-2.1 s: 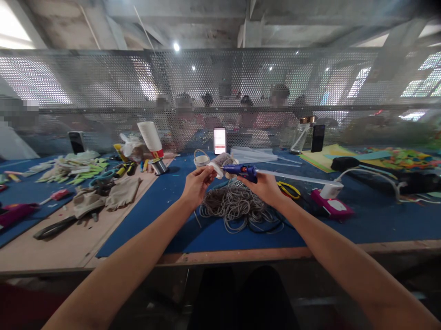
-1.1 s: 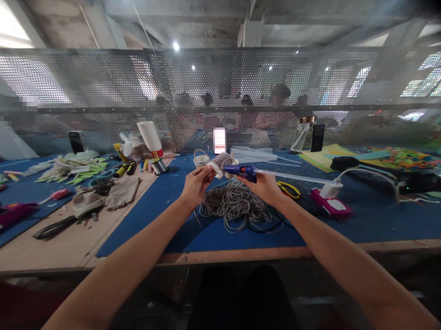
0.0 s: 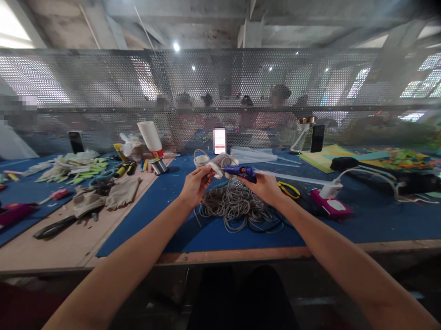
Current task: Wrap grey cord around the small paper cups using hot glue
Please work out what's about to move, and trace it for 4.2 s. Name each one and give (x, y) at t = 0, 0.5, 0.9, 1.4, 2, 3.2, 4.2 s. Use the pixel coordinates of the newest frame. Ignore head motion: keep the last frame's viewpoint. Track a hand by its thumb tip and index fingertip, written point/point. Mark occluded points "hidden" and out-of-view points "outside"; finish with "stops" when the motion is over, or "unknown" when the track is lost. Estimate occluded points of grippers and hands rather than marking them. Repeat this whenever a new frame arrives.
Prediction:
blue hot glue gun: (243, 172) (242, 171) (243, 171) (243, 171) (242, 171) (246, 165) (254, 156)
left hand: (212, 167)/(210, 168) (216, 168)/(214, 170) (218, 169)/(216, 171) (219, 171)/(218, 173) (218, 170)/(217, 173) (214, 168)/(213, 169) (215, 169)/(213, 170)
right hand: (240, 178)/(243, 175) (240, 177)/(243, 175) (239, 178)/(244, 175) (241, 176)/(243, 174) (241, 177)/(243, 175) (242, 174)/(246, 170) (260, 157)/(258, 167)

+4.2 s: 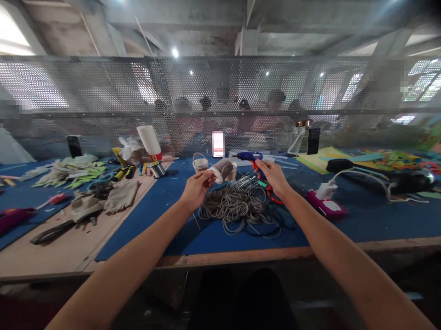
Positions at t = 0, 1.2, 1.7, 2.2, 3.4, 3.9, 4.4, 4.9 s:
paper cup wrapped in grey cord: (223, 171) (225, 172) (230, 178) (230, 181) (236, 188) stops
blue hot glue gun: (252, 159) (253, 175) stops
left hand: (214, 172)/(212, 173) (217, 174)/(217, 175) (222, 177)/(221, 179) (225, 178)/(224, 181) (232, 185)/(232, 190) (233, 187)/(233, 191) stops
right hand: (257, 160)/(256, 169) (258, 169)/(261, 166) (242, 176)/(239, 173) (243, 175)/(241, 175) (239, 177)/(238, 177) stops

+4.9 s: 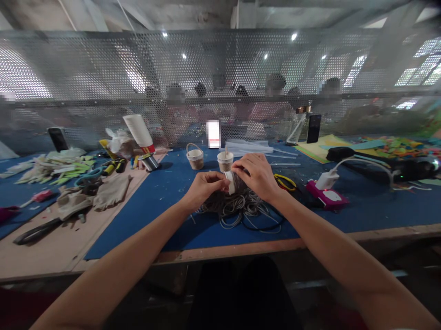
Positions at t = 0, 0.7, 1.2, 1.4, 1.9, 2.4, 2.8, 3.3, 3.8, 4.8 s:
paper cup wrapped in grey cord: (234, 182) (235, 182) (235, 181) (236, 179) (229, 169) (229, 167) (228, 171) (230, 174) (233, 178) (233, 177)
left hand: (230, 182)/(228, 185) (231, 183)/(230, 187) (231, 184)/(230, 187) (229, 181)/(228, 184) (219, 170)/(219, 173) (217, 169)/(217, 171) (222, 173)/(223, 175) (230, 179)/(227, 181) (232, 184)/(231, 185) (230, 181)/(229, 184)
right hand: (235, 169)/(234, 169) (234, 169)/(234, 170) (236, 166)/(235, 166) (243, 158)/(236, 159) (237, 163)/(236, 154) (237, 166)/(236, 153) (237, 167)/(234, 162) (237, 166)/(237, 166) stops

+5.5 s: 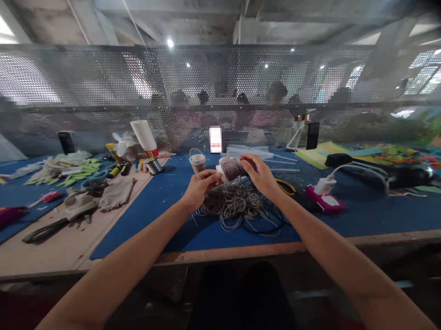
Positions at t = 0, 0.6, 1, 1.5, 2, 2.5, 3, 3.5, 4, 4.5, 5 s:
right hand: (243, 163)/(241, 157) (242, 174)/(240, 155) (242, 174)/(239, 156) (239, 175)/(239, 157) (237, 175)/(238, 158) (237, 174)/(238, 160) (238, 171)/(239, 165) (240, 167)/(242, 169) stops

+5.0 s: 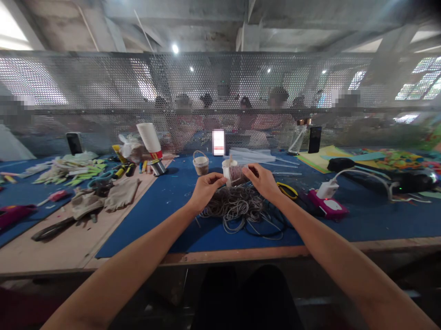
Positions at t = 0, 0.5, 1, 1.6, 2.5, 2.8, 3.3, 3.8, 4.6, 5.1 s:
paper cup wrapped in grey cord: (234, 176) (234, 176) (235, 175) (235, 174) (234, 172) (233, 169) (227, 169) (228, 169) (223, 169) (224, 168)
blue hot glue gun: hidden hidden hidden hidden hidden hidden (260, 175) (260, 168) (250, 159) (252, 163)
left hand: (228, 178)/(227, 180) (228, 179)/(227, 181) (229, 178)/(228, 181) (229, 179)/(228, 180) (227, 178)/(226, 179) (223, 175)/(224, 175) (220, 173)/(219, 173) (221, 174)/(220, 174) (217, 172)/(214, 173) (222, 173)/(220, 175)
right hand: (244, 170)/(245, 169) (244, 170)/(244, 170) (244, 170)/(245, 168) (245, 169)/(244, 166) (246, 168)/(244, 164) (249, 165)/(246, 162) (264, 174)/(271, 177) (264, 171)/(270, 179) (245, 168)/(244, 168) (243, 170)/(242, 171)

